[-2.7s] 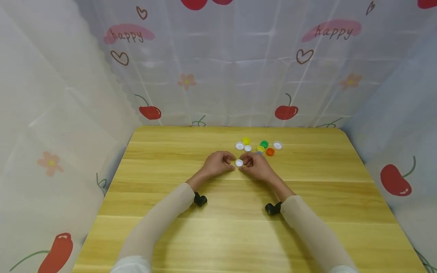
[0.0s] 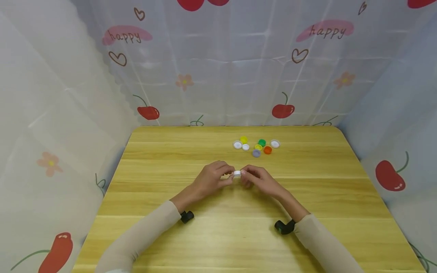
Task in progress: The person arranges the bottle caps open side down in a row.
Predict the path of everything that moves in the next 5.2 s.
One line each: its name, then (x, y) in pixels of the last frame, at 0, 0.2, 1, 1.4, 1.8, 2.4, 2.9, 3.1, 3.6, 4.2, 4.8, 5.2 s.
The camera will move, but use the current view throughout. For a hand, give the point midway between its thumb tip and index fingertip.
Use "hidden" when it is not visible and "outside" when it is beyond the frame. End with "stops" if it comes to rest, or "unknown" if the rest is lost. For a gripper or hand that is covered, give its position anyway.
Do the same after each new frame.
white bottle cap with purple print: (237, 174) (237, 176) (238, 174) (229, 174) (209, 170) (203, 170) stops
large plain white bottle cap: (238, 144) (238, 144) (238, 144) (238, 144) (238, 144) (238, 144) (238, 144) (238, 144) (238, 144) (235, 144) (232, 155) (235, 176)
left hand: (236, 175) (237, 177) (237, 176) (228, 174) (208, 170) (204, 172) (217, 160) (225, 149) (235, 143) (235, 144) (232, 157) (235, 177)
right hand: (243, 174) (242, 175) (240, 176) (231, 175) (211, 171) (206, 171) (228, 152) (236, 147) (240, 142) (238, 145) (236, 158) (239, 178)

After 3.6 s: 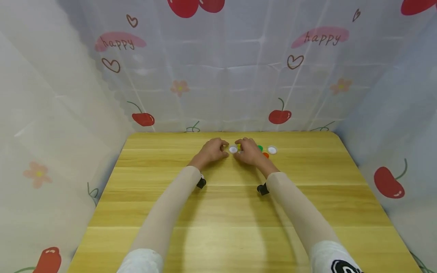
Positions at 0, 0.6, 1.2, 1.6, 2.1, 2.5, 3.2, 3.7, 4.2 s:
large plain white bottle cap: (233, 149) (231, 150) (227, 162) (230, 184) (235, 183) (233, 183) (232, 182) (233, 179) (229, 184)
left hand: (231, 149) (232, 150) (228, 163) (231, 185) (232, 182) (229, 183) (227, 183) (232, 182) (229, 186)
right hand: (237, 148) (234, 151) (232, 165) (235, 186) (241, 185) (239, 184) (238, 183) (237, 180) (232, 188)

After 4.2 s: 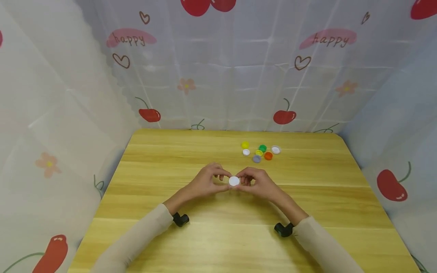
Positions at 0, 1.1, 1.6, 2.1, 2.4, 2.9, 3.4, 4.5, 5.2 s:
large plain white bottle cap: (234, 181) (214, 175) (215, 176) (215, 176) (215, 176) (215, 176) (215, 176) hidden hidden
white bottle cap with green print: (247, 152) (247, 152) (247, 152) (247, 152) (247, 152) (246, 153) (245, 159) (239, 174) (236, 172)
left hand: (233, 183) (214, 177) (220, 175) (241, 156) (246, 152) (248, 154) (246, 161) (236, 173) (235, 173)
right hand: (237, 185) (216, 176) (228, 171) (251, 153) (250, 153) (249, 155) (248, 162) (242, 175) (242, 172)

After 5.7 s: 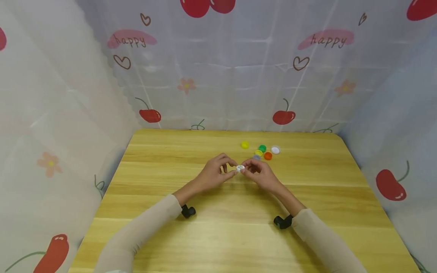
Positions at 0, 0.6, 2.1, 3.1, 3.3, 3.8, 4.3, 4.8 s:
white bottle cap with green print: (240, 168) (233, 174) hidden (227, 176) stops
lavender-gray bottle cap: (257, 158) (257, 158) hidden (258, 159) (257, 159) (250, 168) (244, 177) (243, 178)
left hand: (239, 170) (233, 175) (238, 170) (258, 160) (257, 160) (250, 169) (244, 178) (240, 177)
right hand: (243, 169) (237, 175) (248, 167) (260, 161) (260, 161) (253, 170) (248, 179) (246, 180)

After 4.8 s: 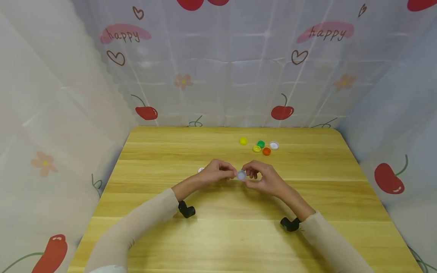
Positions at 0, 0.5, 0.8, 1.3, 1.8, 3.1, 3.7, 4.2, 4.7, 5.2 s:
left hand: (238, 174) (235, 174) (238, 176) (240, 174) (241, 178) (236, 176) (239, 150) (243, 141) (243, 143) (242, 149)
right hand: (245, 177) (245, 174) (244, 176) (247, 174) (245, 178) (239, 175) (250, 147) (248, 142) (245, 143) (244, 149)

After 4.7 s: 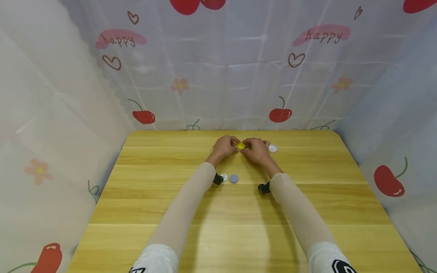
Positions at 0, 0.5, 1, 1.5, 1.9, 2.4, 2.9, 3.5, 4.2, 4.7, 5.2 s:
yellow bottle cap: (240, 146) (240, 152) (240, 168) (240, 172) (239, 175) (238, 180) (241, 176) (243, 176) (246, 179) stops
left hand: (241, 146) (240, 152) (240, 169) (237, 172) (236, 174) (236, 180) (238, 179) (243, 177) (247, 180) (246, 174) (251, 152)
right hand: (243, 146) (242, 153) (242, 170) (242, 174) (242, 176) (242, 178) (243, 177) (246, 177) (248, 180) (254, 175) (262, 155)

